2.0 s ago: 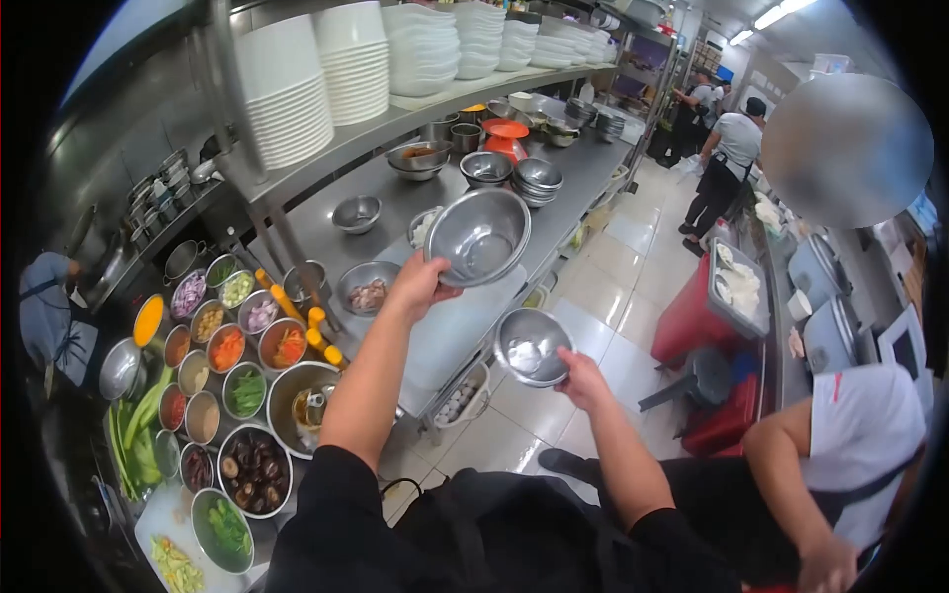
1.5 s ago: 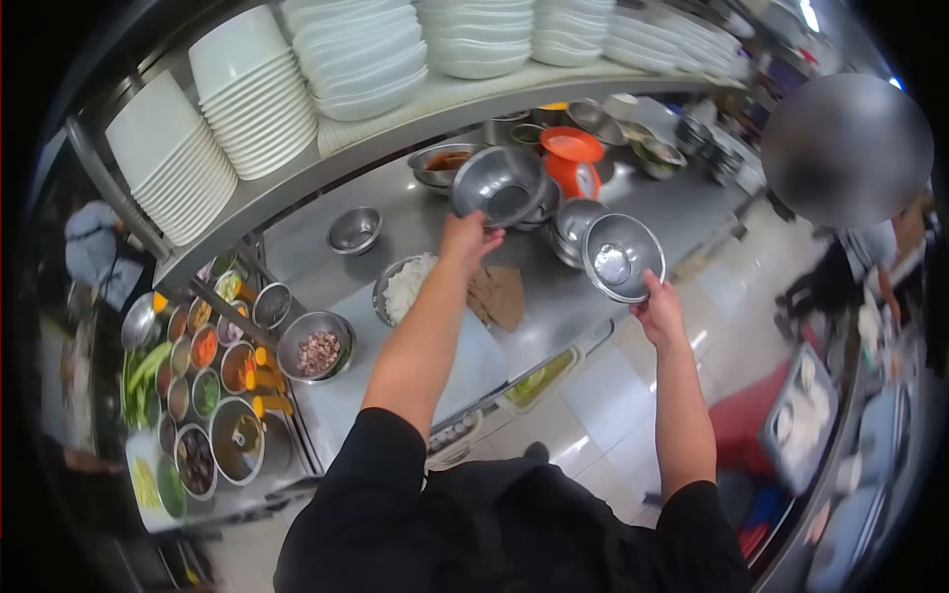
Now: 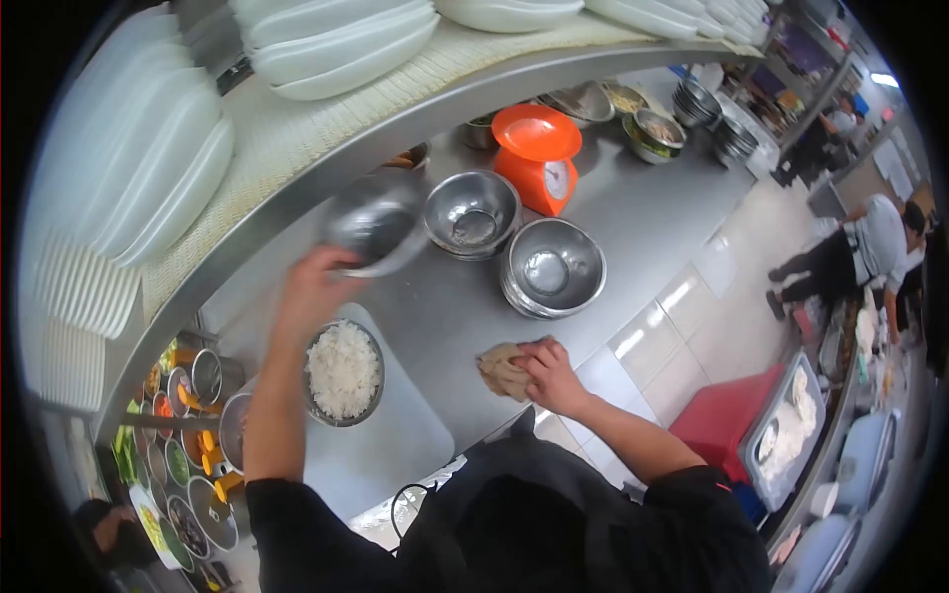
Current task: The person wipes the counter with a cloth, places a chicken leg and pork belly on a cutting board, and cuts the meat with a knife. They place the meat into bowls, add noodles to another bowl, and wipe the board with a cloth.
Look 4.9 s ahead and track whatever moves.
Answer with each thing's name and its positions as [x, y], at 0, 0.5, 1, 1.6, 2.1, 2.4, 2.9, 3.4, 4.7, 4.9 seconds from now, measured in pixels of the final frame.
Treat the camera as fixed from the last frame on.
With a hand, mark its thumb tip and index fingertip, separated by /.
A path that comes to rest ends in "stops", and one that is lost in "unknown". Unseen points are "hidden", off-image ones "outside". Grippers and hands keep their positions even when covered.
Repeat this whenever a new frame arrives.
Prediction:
steel bowl of white rice: [342, 371] [353, 369] [339, 373] [337, 372] [286, 326] [269, 317] [255, 307] stops
brown cloth: [506, 369] [475, 347] stops
roasted chicken leg: hidden hidden hidden hidden hidden hidden hidden [323, 306] [360, 390] [360, 390]
large steel mixing bowl: hidden hidden hidden hidden hidden hidden hidden [237, 311] [326, 319] [344, 304]
green vegetable stalks: hidden hidden hidden hidden hidden hidden hidden [224, 324] [324, 323] [337, 318]
left hand: [359, 279]/[352, 259] [377, 325]/[352, 292] [338, 434]/[332, 427] [343, 418]/[337, 406] [291, 362]/[288, 354] [271, 326]/[273, 327] [335, 193]/[343, 197] [211, 352]/[217, 358] [288, 388]/[295, 378] [299, 367]/[302, 352]
right hand: [532, 383]/[518, 365] [414, 337]/[404, 309] [388, 124]/[395, 104] [386, 125]/[394, 109] [386, 114]/[393, 98] [380, 117]/[387, 104] [366, 130]/[366, 133] [312, 325]/[310, 298] [328, 333]/[337, 326] [359, 335]/[350, 315]

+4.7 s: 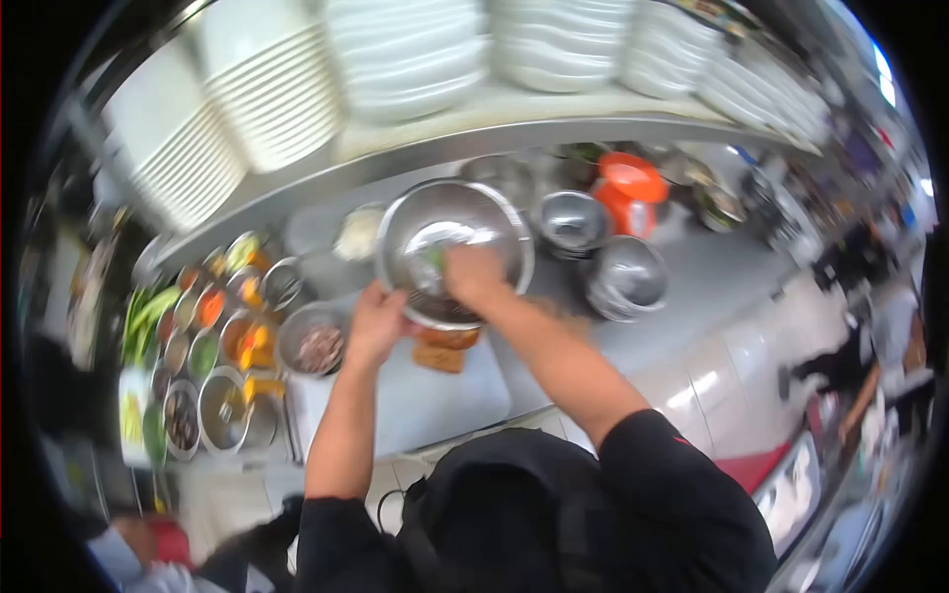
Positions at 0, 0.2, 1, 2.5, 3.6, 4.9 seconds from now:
large steel mixing bowl: [454, 252] [465, 251] [472, 177] hidden [520, 168] [520, 168]
green vegetable stalks: [437, 262] [455, 260] [543, 250] hidden hidden hidden
left hand: [401, 292]/[407, 290] [412, 284]/[415, 275] [439, 194]/[441, 197] [607, 383]/[580, 374] [393, 529]/[378, 525] [343, 473]/[332, 446]
right hand: [449, 265]/[454, 265] [469, 279]/[465, 262] [550, 243]/[546, 245] [807, 581]/[811, 577] [640, 484]/[644, 461] [511, 378]/[505, 358]

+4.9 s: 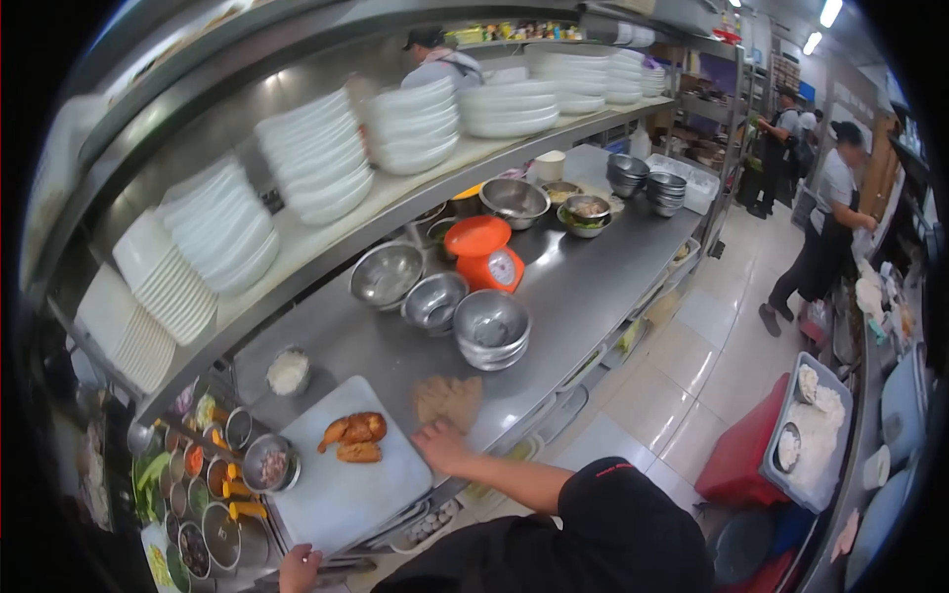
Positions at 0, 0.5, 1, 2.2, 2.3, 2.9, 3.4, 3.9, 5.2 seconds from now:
brown cloth: [448, 402] [448, 402] [448, 402] [315, 555] [313, 552] [299, 519] [398, 423] [411, 416] [411, 416]
left hand: [320, 561]/[307, 542] [295, 554]/[292, 544] [310, 522]/[310, 524] [311, 558]/[327, 550] [314, 559]/[325, 557] [313, 565]/[333, 558] [188, 529]/[207, 532] [281, 524]/[277, 520] [223, 472]/[214, 468]
right hand: [427, 449]/[416, 435] [425, 447]/[427, 429] [400, 441]/[398, 424] [319, 567]/[304, 547] [314, 560]/[302, 537] [299, 533]/[290, 520] [377, 442]/[385, 415] [370, 451]/[373, 436] [373, 472]/[374, 457]

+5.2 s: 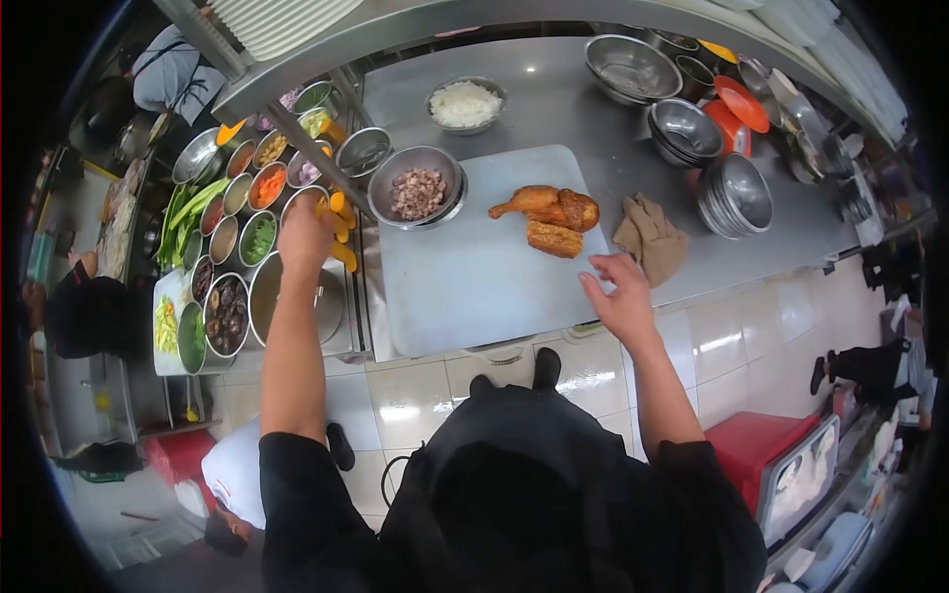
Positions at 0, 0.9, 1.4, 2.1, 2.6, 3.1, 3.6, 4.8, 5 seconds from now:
roasted pork belly piece: [555, 239] [525, 276] [525, 274] [525, 271] [524, 272] [520, 273] [522, 272] [493, 264] [488, 267]
yellow-handled knife: [329, 222] [345, 357] [456, 315] [494, 295] [506, 279] [481, 315] [499, 308] [419, 351] [419, 351]
left hand: [323, 211]/[308, 204] [283, 422]/[275, 385] [411, 376]/[398, 352] [457, 347]/[433, 332] [475, 325]/[452, 310] [455, 359]/[433, 346] [480, 358]/[462, 348] [406, 408]/[389, 397] [406, 408]/[389, 399]
right hand: [586, 280]/[594, 261] [539, 280]/[539, 257] [539, 276]/[550, 259] [540, 272]/[549, 253] [535, 273]/[544, 255] [533, 276]/[542, 259] [538, 274]/[547, 258] [534, 291]/[534, 305] [491, 260]/[492, 274]

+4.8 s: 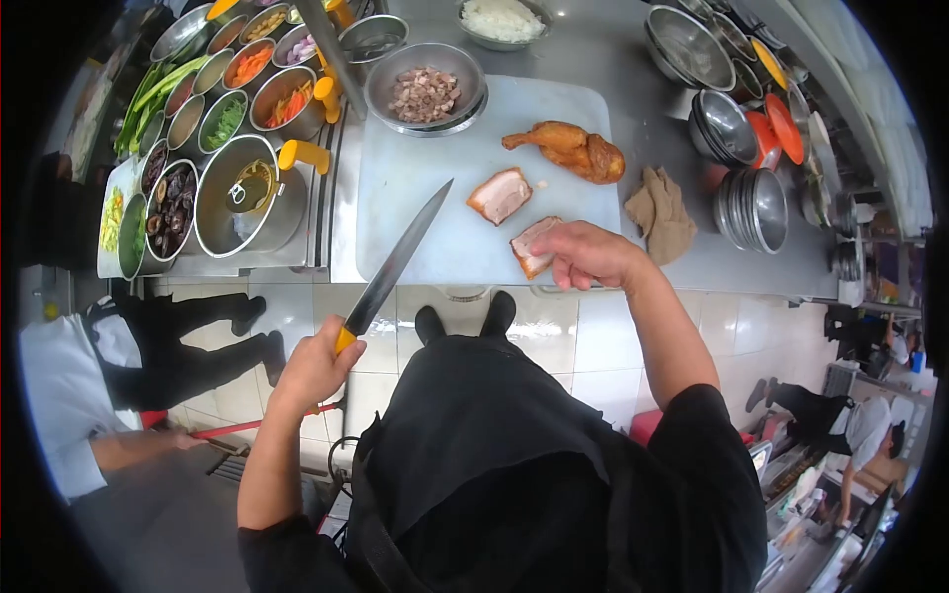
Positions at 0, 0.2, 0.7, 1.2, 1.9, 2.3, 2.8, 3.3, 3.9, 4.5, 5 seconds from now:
roasted pork belly piece: [500, 196] [493, 198] [485, 203] [498, 204] [433, 214] stops
yellow-handled knife: [385, 279] [385, 280] [375, 288] [365, 295] [351, 269] [358, 266] [382, 241] [390, 274] [423, 265] [482, 284] [503, 293]
left hand: [360, 346]/[342, 329] [360, 346]/[341, 332] [360, 349]/[342, 334] [358, 354]/[342, 345] [346, 339]/[335, 296] [322, 348]/[332, 289] [353, 314]/[363, 249] [357, 339]/[373, 273] [400, 328]/[402, 265] [421, 361]/[433, 299] [445, 363]/[454, 303]
right hand: [541, 239]/[534, 254] [501, 191]/[496, 208] [493, 189]/[496, 204] [522, 202]/[508, 184] [434, 239]/[438, 199] [432, 231]/[440, 197] [443, 235]/[450, 200] [456, 242]/[464, 215] [553, 263]/[540, 219] [520, 254]/[523, 221] [529, 261]/[536, 227]

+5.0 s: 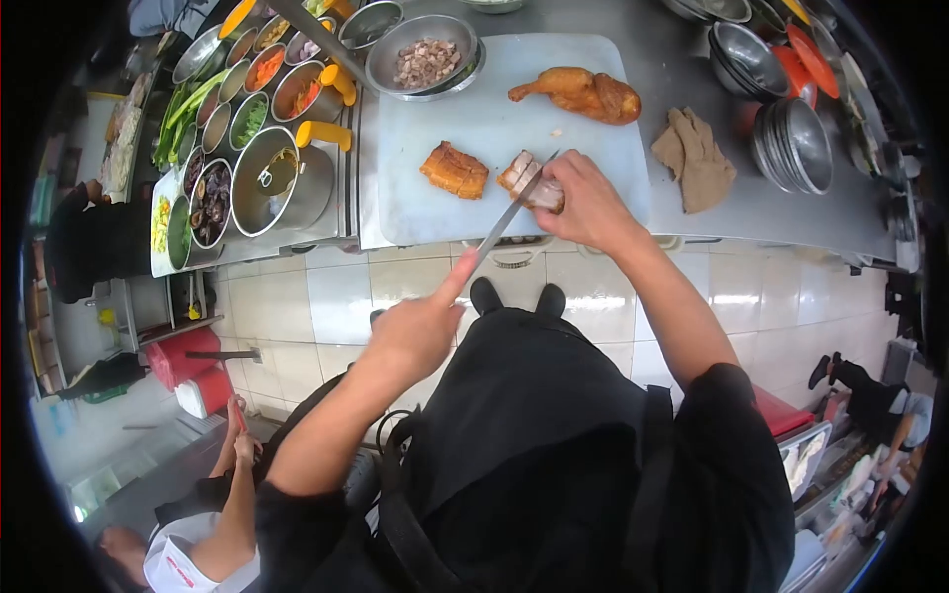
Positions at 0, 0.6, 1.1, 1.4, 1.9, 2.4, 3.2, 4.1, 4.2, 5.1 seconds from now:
roasted pork belly piece: [454, 169] [454, 169] [454, 169] [457, 170] [447, 164] [539, 179] [545, 172] [743, 549] [744, 560] [749, 567]
roasted pork belly piece: [531, 182] [530, 182] [531, 182] [499, 175] [519, 194] hidden hidden hidden hidden hidden
yellow-handled knife: [497, 231] [511, 235] [409, 133] [392, 135] [392, 135] [392, 135] [392, 135] hidden hidden hidden
left hand: [458, 314]/[465, 252] [483, 298]/[487, 238] [389, 191]/[386, 159] [425, 186]/[429, 151] [430, 185]/[432, 165] [507, 181]/[502, 147] [521, 169]/[522, 144] [750, 553]/[758, 543] [750, 565]/[758, 555] [757, 566]/[760, 563]
right hand: [547, 208]/[550, 173] [554, 215]/[559, 185] [545, 222]/[565, 160] [486, 220]/[499, 159] [467, 192]/[480, 170] [543, 201]/[576, 177] [552, 199]/[581, 184] [736, 573]/[733, 574] [737, 578]/[732, 582] [751, 570]/[745, 574]

